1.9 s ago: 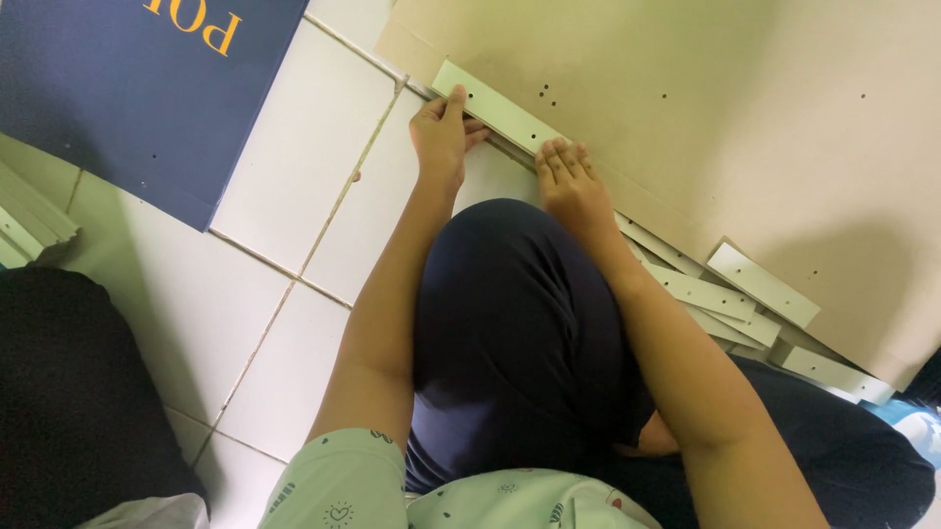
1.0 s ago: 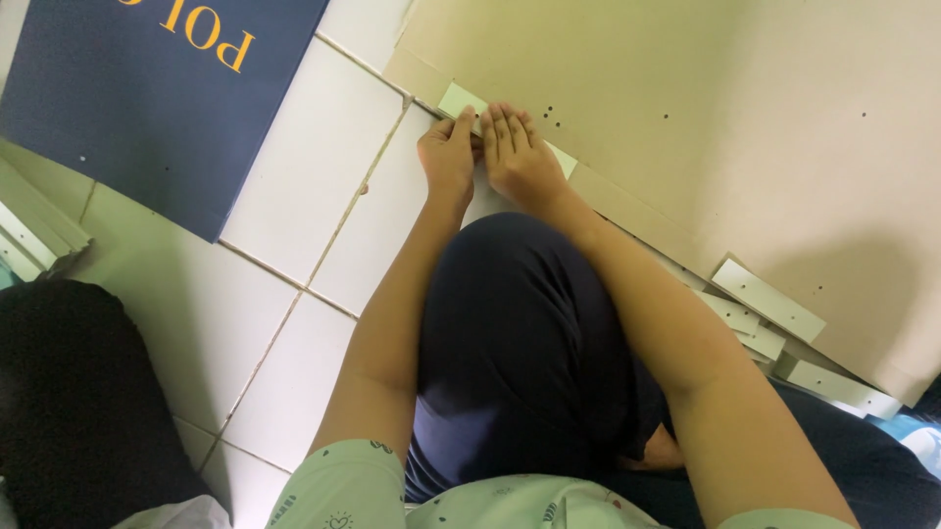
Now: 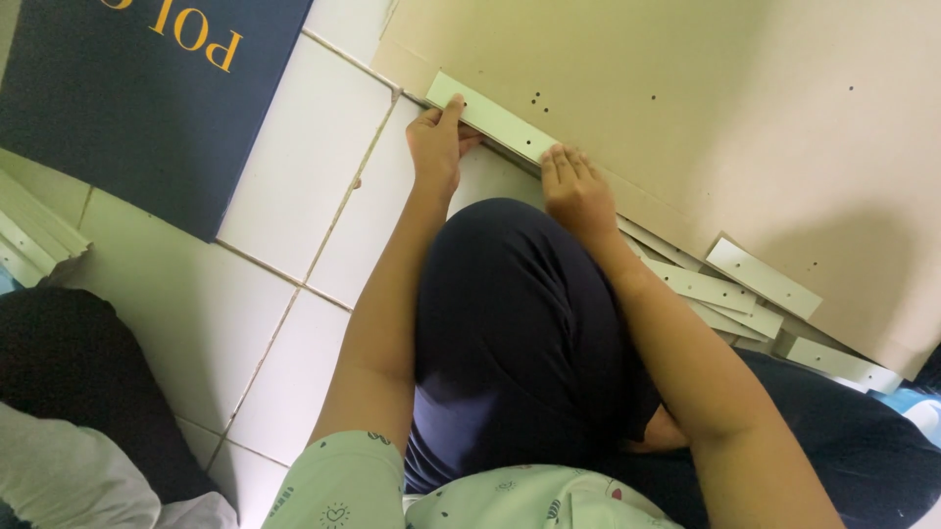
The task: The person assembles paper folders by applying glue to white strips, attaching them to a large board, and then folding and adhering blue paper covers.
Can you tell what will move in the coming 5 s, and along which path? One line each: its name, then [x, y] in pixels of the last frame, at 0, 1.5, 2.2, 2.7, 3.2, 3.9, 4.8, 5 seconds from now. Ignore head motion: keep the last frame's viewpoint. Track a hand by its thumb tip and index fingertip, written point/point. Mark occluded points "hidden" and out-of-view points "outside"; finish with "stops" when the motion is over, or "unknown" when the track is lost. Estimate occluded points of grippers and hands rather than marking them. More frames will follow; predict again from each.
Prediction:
navy POLO paper sheet with tan inside: [684, 118] [684, 118] [684, 118] [684, 118] [684, 118] [684, 118] [790, 54] [793, 47]
white cardboard strip with holes: [496, 122] [494, 117] [491, 117] [495, 116] [510, 139] stops
left hand: [457, 97]/[464, 113] [445, 93]/[457, 107] [445, 92]/[456, 107] [460, 85]/[455, 113] [457, 111]/[421, 107] [836, 284]/[822, 268] [712, 247]/[699, 234] [705, 238]/[703, 228]
right hand: [552, 165]/[545, 154] [535, 164]/[546, 135] [536, 161]/[547, 133] [528, 168]/[533, 130] [627, 190]/[639, 151] outside [913, 314]/[940, 319] [908, 307]/[932, 319]

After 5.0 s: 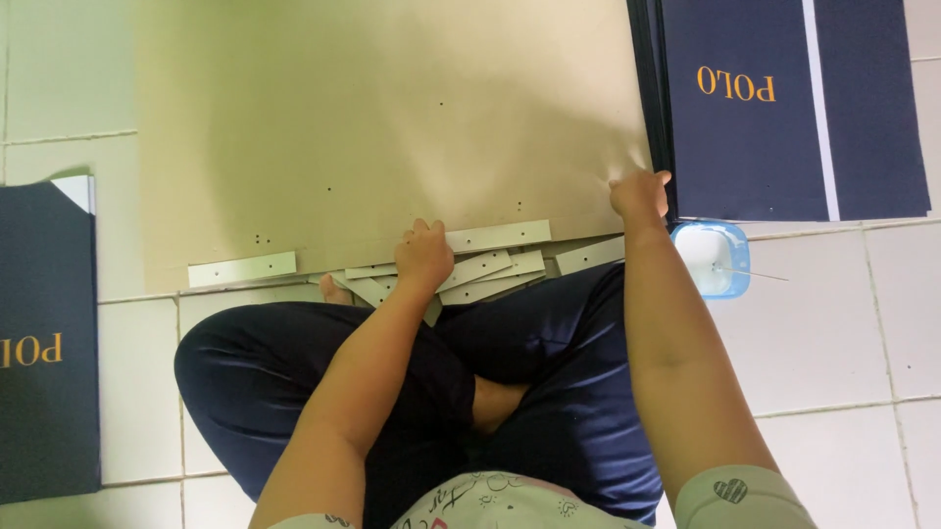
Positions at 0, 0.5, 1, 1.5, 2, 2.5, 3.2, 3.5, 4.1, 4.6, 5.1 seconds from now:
navy POLO paper sheet with tan inside: [400, 112] [391, 122] [373, 135] [339, 148] [323, 164] [325, 165] [326, 164] [339, 156] [341, 148] [347, 144] [350, 133]
left hand: [440, 246]/[435, 241] [443, 240]/[442, 236] [437, 246]/[425, 237] [461, 212]/[452, 207] [452, 216]/[447, 203] [457, 228]/[437, 208] [533, 276]/[527, 221] [527, 258]/[539, 232] [472, 219]/[483, 204] [440, 209]/[450, 206] [382, 169]/[380, 149]
right hand: [610, 188]/[642, 182] [603, 178]/[645, 170] [605, 195]/[648, 173] [531, 180]/[543, 147] [471, 214]/[476, 186] [498, 205]/[509, 168] [528, 176]/[539, 184] [538, 167]/[546, 179] [532, 169]/[523, 140] [496, 171]/[502, 165] [406, 155]/[424, 137]

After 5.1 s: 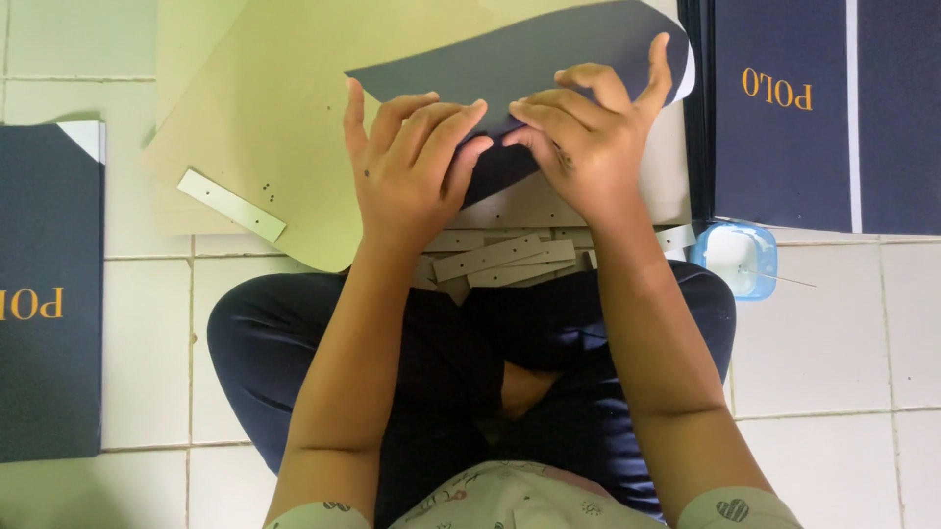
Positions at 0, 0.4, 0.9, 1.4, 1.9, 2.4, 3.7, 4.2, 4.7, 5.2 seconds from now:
navy POLO paper sheet with tan inside: [412, 96] [411, 86] [415, 90] [426, 96] [416, 105] [402, 110] [399, 112] [394, 109] [397, 120] [402, 129]
left hand: [482, 132]/[479, 111] [453, 119]/[456, 133] [407, 111]/[447, 140] [376, 127]/[419, 138] [328, 118]/[369, 118] [295, 119]/[331, 111] [214, 109]/[256, 99] [254, 102]/[307, 107] [382, 146]/[359, 120] [291, 127]/[247, 102]
right hand: [499, 121]/[515, 104] [480, 123]/[494, 118] [473, 113]/[481, 116] [506, 99]/[496, 119] [520, 113]/[506, 120] [550, 114]/[537, 120] [693, 69]/[673, 73] [699, 76]/[694, 57] [446, 156]/[449, 163] [638, 105]/[632, 128]

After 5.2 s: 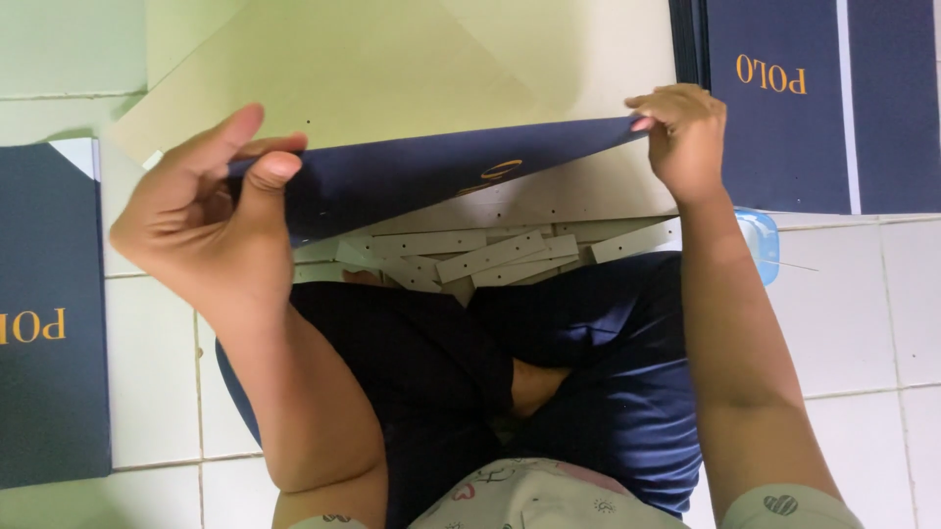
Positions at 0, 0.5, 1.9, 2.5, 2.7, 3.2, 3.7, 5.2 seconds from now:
navy POLO paper sheet with tan inside: [397, 132] [395, 111] [386, 135] [386, 135] [389, 147] [387, 148] [437, 96] [488, 126]
white cardboard strip with holes: [221, 185] [221, 185] [221, 185] [221, 185] [125, 275] [49, 265] hidden hidden
left hand: [298, 139]/[253, 116] [275, 163]/[232, 157] [358, 200]/[367, 186] [203, 270]/[179, 260] [256, 264]/[209, 262] [217, 226]/[161, 236] [452, 171]/[460, 107] [456, 176]/[413, 180]
right hand: [636, 98]/[630, 121] [668, 84]/[672, 100] [394, 169]/[381, 154] [259, 224]/[253, 217] [277, 246]/[270, 227] [228, 225]/[253, 207] [415, 24]/[408, 66] [603, 180]/[620, 147]

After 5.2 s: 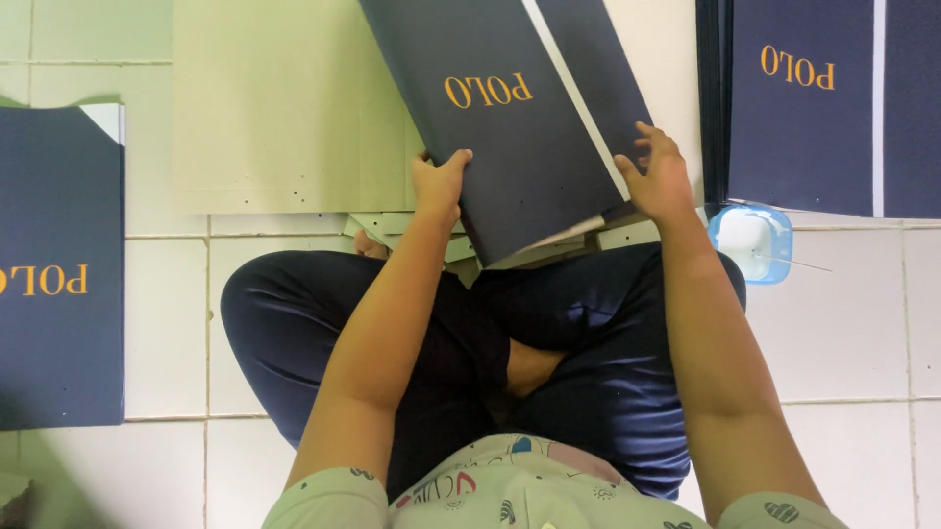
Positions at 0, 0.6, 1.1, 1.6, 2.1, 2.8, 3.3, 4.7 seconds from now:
navy POLO paper sheet with tan inside: [507, 103] [443, 96] [457, 101] [459, 111] [451, 89] [470, 89] [467, 98] [489, 105]
left hand: [471, 148]/[429, 152] [457, 159]/[421, 189] [520, 204]/[529, 162] [506, 237]/[539, 204] [514, 159]/[533, 137] [578, 175]/[575, 143] [566, 162]/[576, 160] [294, 121]/[312, 127]
right hand: [620, 159]/[640, 127] [511, 215]/[518, 202] [562, 200]/[571, 188] [582, 222]/[602, 198] [586, 174]/[600, 142] [604, 163]/[609, 164] [582, 153]/[589, 168] [619, 89]/[642, 79]

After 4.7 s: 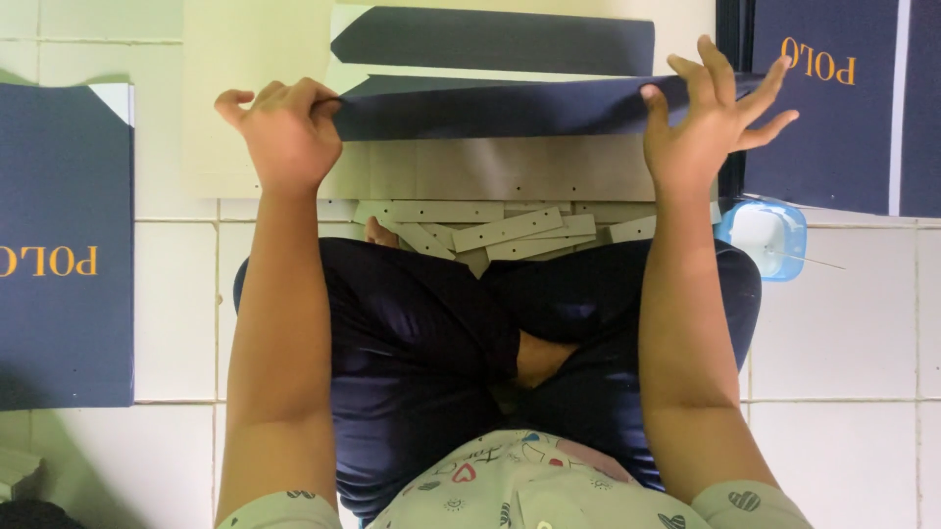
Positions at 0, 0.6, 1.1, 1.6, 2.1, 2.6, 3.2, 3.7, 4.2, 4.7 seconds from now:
navy POLO paper sheet with tan inside: [507, 91] [472, 61] [469, 59] [422, 73] [445, 68] [555, 91] [528, 90] [475, 119] [459, 121] [448, 112]
left hand: [312, 104]/[330, 110] [303, 77]/[321, 94] [170, 74]/[127, 17] [233, 88]/[272, 76] [217, 96]/[250, 74] [287, 128]/[317, 126] [517, 135]/[522, 148] [416, 159]/[421, 145] [387, 161]/[408, 137] [389, 133]/[380, 130]
right hand: [644, 75]/[668, 66] [368, 64]/[364, 93] [385, 59]/[381, 87] [418, 39]/[416, 64] [672, 48]/[659, 56] [775, 101]/[759, 93] [739, 177]/[706, 161] [469, 288]/[462, 296] [568, 140]/[580, 138] [557, 155]/[584, 150]

